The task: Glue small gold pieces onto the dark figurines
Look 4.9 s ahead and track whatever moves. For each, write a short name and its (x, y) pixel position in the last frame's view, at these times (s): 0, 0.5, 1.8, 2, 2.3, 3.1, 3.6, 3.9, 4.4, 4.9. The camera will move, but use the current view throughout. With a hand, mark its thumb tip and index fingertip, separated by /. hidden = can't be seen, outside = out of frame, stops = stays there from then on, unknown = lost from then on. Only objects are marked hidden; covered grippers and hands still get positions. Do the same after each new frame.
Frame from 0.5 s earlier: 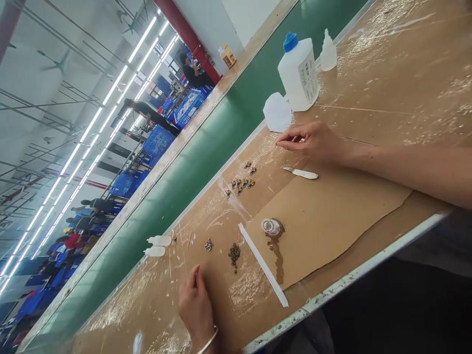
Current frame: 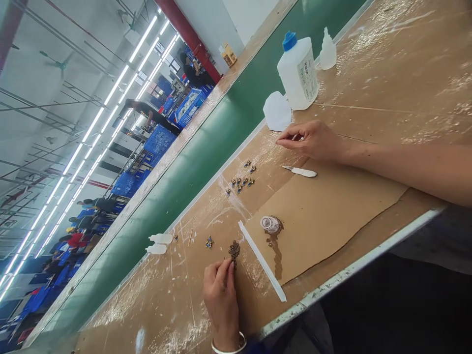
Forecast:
tiny dark and gold figurine: hidden hidden hidden hidden hidden (243, 277) (247, 254) (260, 224) (264, 217) (264, 220)
left hand: (231, 265)/(232, 260) (241, 276)/(242, 274) (250, 291)/(251, 278) (250, 293)/(252, 275) (250, 294)/(252, 273) (244, 289)/(238, 285) (246, 259)/(237, 257) (261, 228)/(252, 228) (268, 217)/(257, 221) (266, 219)/(256, 222)

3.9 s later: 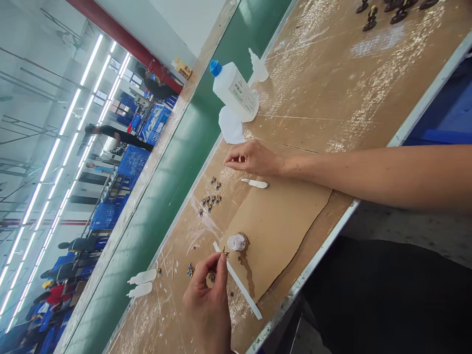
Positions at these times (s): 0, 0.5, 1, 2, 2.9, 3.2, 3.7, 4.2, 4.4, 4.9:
tiny dark and gold figurine: (224, 251) (228, 242) (229, 243) (226, 299) (228, 297) (229, 297) (229, 297) (230, 293) (229, 292) (224, 299)
left hand: (223, 257)/(219, 256) (229, 243)/(223, 246) (229, 244)/(224, 246) (226, 305)/(223, 309) (227, 299)/(224, 303) (227, 297)/(224, 302) (228, 296)/(225, 301) (230, 295)/(228, 301) (230, 294)/(229, 301) (225, 311)/(221, 308)

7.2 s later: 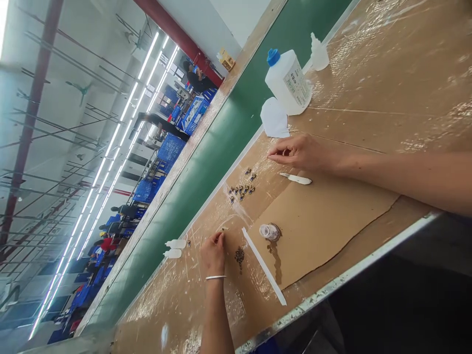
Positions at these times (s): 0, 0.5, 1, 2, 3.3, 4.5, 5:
tiny dark and gold figurine: hidden hidden (203, 276) (209, 261) (271, 221) (243, 267) (247, 278)
left hand: (222, 233)/(220, 235) (225, 237)/(225, 239) (248, 286)/(253, 276) (210, 262)/(208, 261) (264, 229)/(260, 228) (240, 274)/(232, 273) (246, 285)/(243, 282)

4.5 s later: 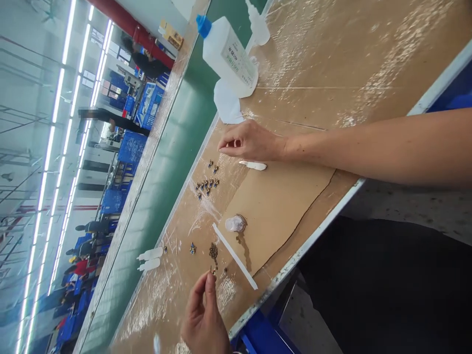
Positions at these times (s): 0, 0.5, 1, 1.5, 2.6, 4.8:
tiny dark and gold figurine: (211, 269) (218, 278) (221, 275) (221, 275) (225, 272) outside
tiny dark round base: (226, 270) (226, 270) (226, 270) (226, 270) hidden (301, 341)
left hand: (211, 275)/(206, 275) (220, 282)/(220, 278) (221, 278)/(220, 274) (221, 278)/(219, 275) (223, 270)/(228, 271) unknown
right hand: (223, 149)/(222, 157) (224, 151)/(222, 159) (226, 151)/(223, 157) (225, 150)/(223, 157) (226, 150)/(226, 155) outside

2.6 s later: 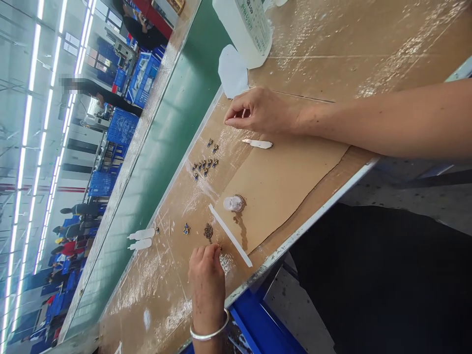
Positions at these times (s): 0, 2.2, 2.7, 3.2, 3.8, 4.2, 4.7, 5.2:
tiny dark and gold figurine: (221, 249) (297, 342) (187, 195) hidden hidden hidden hidden hidden
tiny dark round base: hidden (292, 304) (192, 195) hidden hidden hidden hidden hidden
right hand: (230, 121)/(229, 128) (301, 338)/(291, 334) (234, 131)/(231, 139) (240, 127)/(238, 135) (240, 138)/(236, 143) stops

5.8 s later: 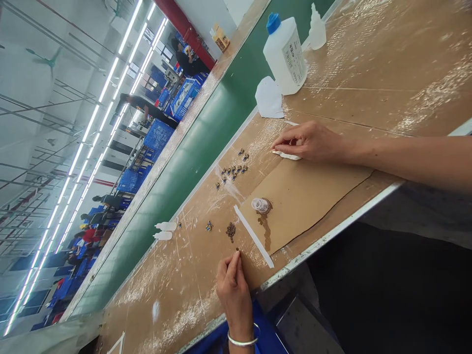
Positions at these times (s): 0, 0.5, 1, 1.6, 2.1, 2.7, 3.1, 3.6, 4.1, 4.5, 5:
tiny dark and gold figurine: hidden hidden (210, 227) (211, 234) (230, 222) (256, 198) (255, 196) (252, 197) (231, 250) (234, 250) (235, 248)
left hand: (239, 262)/(239, 252) (207, 229)/(205, 230) (212, 227)/(209, 226) (209, 236)/(205, 231) (231, 225)/(225, 223) (257, 199)/(252, 201) (256, 199)/(252, 200) (254, 201)/(248, 203) (230, 250)/(226, 254) (234, 251)/(231, 254) (235, 248)/(231, 252)
right hand: (276, 149)/(272, 151) (276, 147)/(272, 150) (277, 145)/(272, 150) (278, 145)/(273, 151) (280, 144)/(274, 150) (280, 143)/(277, 149) (281, 142)/(279, 149) (282, 140)/(279, 148) (281, 145)/(273, 151) stops

